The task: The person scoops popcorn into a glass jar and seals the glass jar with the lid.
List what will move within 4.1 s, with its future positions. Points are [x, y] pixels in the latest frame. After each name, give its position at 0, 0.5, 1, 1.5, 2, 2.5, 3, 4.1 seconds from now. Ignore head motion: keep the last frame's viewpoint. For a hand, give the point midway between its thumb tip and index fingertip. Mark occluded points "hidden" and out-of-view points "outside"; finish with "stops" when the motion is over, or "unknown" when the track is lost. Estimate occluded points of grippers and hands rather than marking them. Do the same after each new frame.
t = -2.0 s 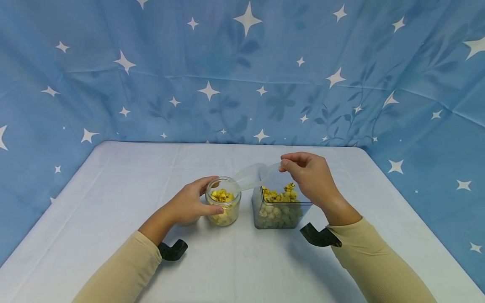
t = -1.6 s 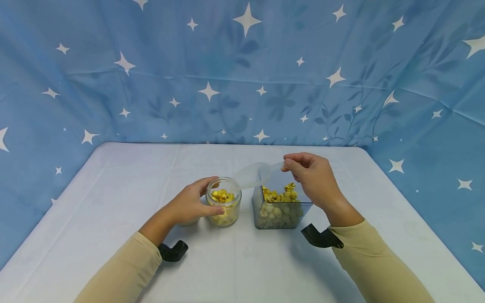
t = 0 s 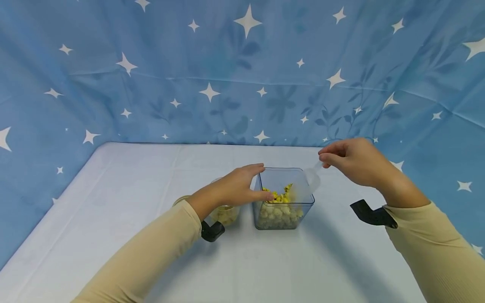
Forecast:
translucent plastic scoop: [305, 183] [291, 191] [281, 196] [284, 192] [283, 190] [283, 186] [284, 182] [286, 187]
right hand: [322, 157] [306, 179] [302, 184] [310, 178] [312, 175] [317, 173] [320, 172] [319, 176]

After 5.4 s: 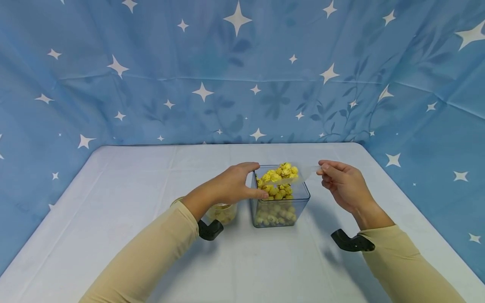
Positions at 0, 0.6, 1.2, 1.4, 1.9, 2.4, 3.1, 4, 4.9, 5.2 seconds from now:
translucent plastic scoop: [284, 175] [275, 169] [252, 173] [248, 175] [249, 174] [269, 170] [281, 186] stops
beige round jar lid: [179, 201] [179, 201] [179, 201] [179, 201] [179, 201] [179, 201] [179, 201] [179, 201] [183, 211] [184, 210]
glass jar: [222, 212] [222, 212] [222, 212] [217, 202] stops
left hand: [268, 180] [247, 178] [219, 189] [219, 193] [220, 195] [220, 195] [219, 195] [209, 194] [186, 208] [187, 209]
right hand: [323, 164] [315, 158] [290, 158] [285, 158] [280, 157] [305, 151] [316, 166] [308, 163] [232, 200] [230, 197]

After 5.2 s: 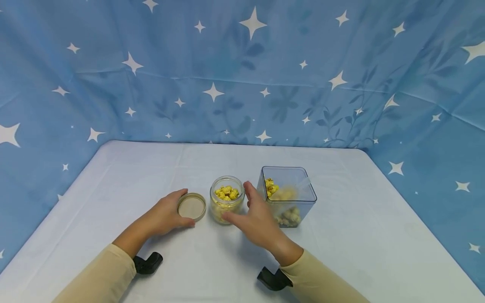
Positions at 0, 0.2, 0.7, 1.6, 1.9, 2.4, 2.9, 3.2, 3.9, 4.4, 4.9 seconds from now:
beige round jar lid: [192, 207] [192, 206] [188, 200] [189, 183] [192, 177] [205, 175] [193, 175] [195, 181] [218, 181] [226, 185] [226, 185]
left hand: [194, 206] [195, 204] [192, 199] [193, 180] [198, 174] [212, 173] [200, 173] [201, 179] [225, 179] [233, 183] [233, 179]
right hand: [238, 196] [237, 194] [232, 195] [230, 192] stops

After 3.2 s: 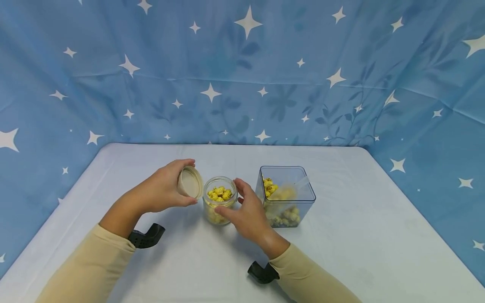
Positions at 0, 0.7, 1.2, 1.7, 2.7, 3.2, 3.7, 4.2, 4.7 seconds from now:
beige round jar lid: [190, 183] [214, 182] [222, 186] stops
glass jar: [220, 201] [222, 205] [221, 208] stops
left hand: [199, 180] [222, 180] [231, 184] [230, 180] [222, 195] stops

